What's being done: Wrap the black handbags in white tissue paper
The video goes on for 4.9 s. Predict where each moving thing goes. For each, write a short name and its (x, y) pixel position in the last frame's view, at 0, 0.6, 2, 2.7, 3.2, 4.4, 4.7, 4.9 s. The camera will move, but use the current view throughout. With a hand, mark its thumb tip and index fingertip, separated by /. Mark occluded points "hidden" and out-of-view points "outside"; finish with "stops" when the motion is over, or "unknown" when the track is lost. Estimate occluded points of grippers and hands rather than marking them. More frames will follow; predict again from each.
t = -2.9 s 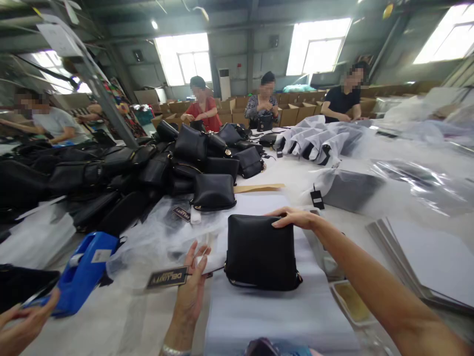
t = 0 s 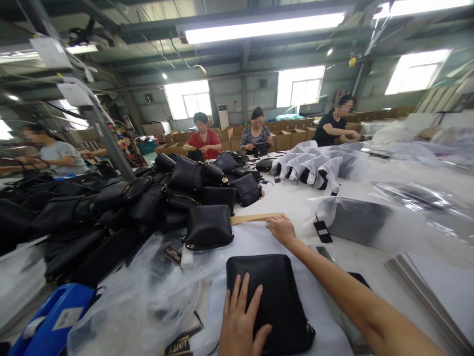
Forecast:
white tissue paper sheet: (270, 267) (271, 270) (273, 283) (277, 318) outside outside outside outside
left hand: (255, 324)/(261, 286) (257, 324)/(261, 286) (219, 241)/(227, 230) (239, 240)/(237, 239) (219, 278)/(231, 266) (262, 332)/(268, 303) (262, 337)/(267, 307) (262, 337)/(266, 306)
right hand: (267, 225)/(266, 223) (268, 228)/(265, 224) (269, 240)/(268, 239) (288, 262)/(281, 242) (294, 274)/(283, 270) (318, 312)/(299, 297) outside outside

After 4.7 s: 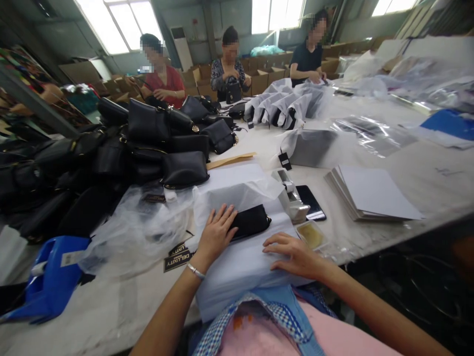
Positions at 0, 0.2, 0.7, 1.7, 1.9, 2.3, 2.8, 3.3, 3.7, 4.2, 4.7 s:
white tissue paper sheet: (244, 242) (244, 246) (243, 248) (247, 248) (247, 248) (246, 250) (247, 252) (245, 252) (241, 219) (238, 212) (242, 215)
left hand: (236, 228)/(238, 212) (236, 228)/(238, 212) (236, 228)/(238, 212) (237, 228)/(239, 212) (237, 228)/(239, 212) (237, 229)/(239, 213) (236, 229)/(239, 212) (237, 227)/(238, 211) (228, 198)/(234, 207) (223, 202)/(225, 207) (223, 199)/(223, 203)
right hand: (271, 266)/(263, 253) (269, 270)/(264, 260) (270, 263)/(267, 264) (297, 252)/(297, 235) (303, 246)/(305, 237) (286, 300)/(275, 273) (275, 300)/(266, 264) (278, 262)/(267, 262) (253, 197)/(248, 196) (248, 188)/(243, 183) (247, 235)/(241, 228)

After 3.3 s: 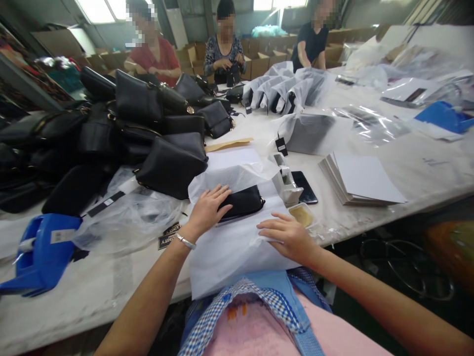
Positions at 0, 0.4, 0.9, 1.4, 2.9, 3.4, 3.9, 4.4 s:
white tissue paper sheet: (238, 229) (235, 198) (233, 192) (237, 195) (235, 194) (233, 196) (236, 193) (236, 193)
left hand: (231, 206)/(233, 191) (223, 175)/(229, 187) (218, 182)/(219, 187) (218, 179)/(218, 183) (216, 178)/(218, 182) (215, 176)/(214, 180) (227, 185)/(233, 178) (231, 191)/(233, 178)
right hand: (270, 237)/(259, 237) (248, 176)/(243, 176) (243, 169)/(239, 163) (241, 212)/(235, 206) (251, 167)/(246, 155) (242, 170)/(243, 172) (241, 168)/(244, 169) (303, 178)/(303, 177)

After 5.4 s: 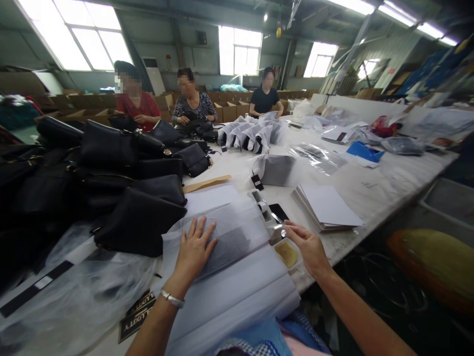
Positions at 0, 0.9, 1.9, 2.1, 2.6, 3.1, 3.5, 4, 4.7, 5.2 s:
piece of clear tape: (279, 232) (245, 213) (221, 213) stops
piece of clear tape: hidden hidden hidden hidden (273, 224) (274, 230) (275, 233) (282, 233) (196, 220) (187, 216)
left hand: (213, 239)/(214, 224) (212, 239)/(214, 223) (211, 239)/(215, 223) (212, 238)/(214, 223) (212, 238)/(214, 223) (212, 238)/(214, 223) (213, 239)/(213, 224) (213, 238)/(212, 221) (188, 227)/(189, 210) (187, 227)/(185, 208)
right hand: (286, 228)/(284, 227) (258, 215)/(252, 220) (241, 190)/(242, 189) (267, 205)/(268, 205) (275, 214)/(272, 218) (282, 220)/(279, 223) (281, 235)/(280, 235) (288, 234)/(287, 235) (204, 224)/(207, 225) (196, 222)/(196, 217)

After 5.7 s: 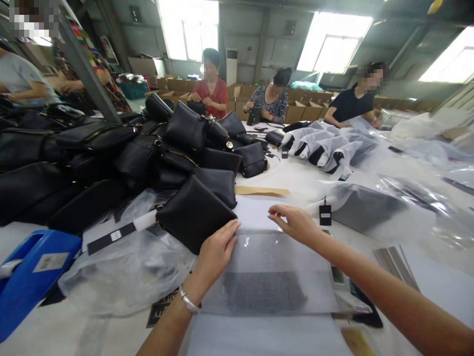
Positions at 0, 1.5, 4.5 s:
black handbag with gold zipper: (263, 283) (292, 230) (333, 179)
white tissue paper sheet: (263, 275) (298, 230) (335, 176)
left hand: (236, 237)/(242, 222) (233, 251)/(232, 228) (203, 258)/(196, 240)
right hand: (271, 216)/(269, 215) (347, 258)/(325, 242) (332, 194)/(330, 187)

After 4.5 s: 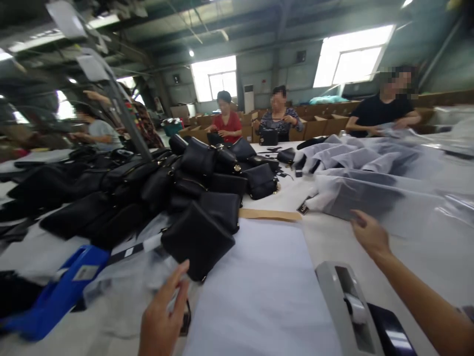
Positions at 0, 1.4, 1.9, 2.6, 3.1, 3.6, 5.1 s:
black handbag with gold zipper: (197, 239) (230, 256) (256, 297) (259, 294) (258, 300) stops
left hand: (186, 284)/(185, 265) (132, 304)/(186, 337) outside/(192, 295) (199, 314)/(210, 302) outside outside outside
right hand: (350, 219)/(347, 210) (263, 231)/(250, 235) (282, 269)/(275, 265) (293, 289)/(303, 263) outside outside outside

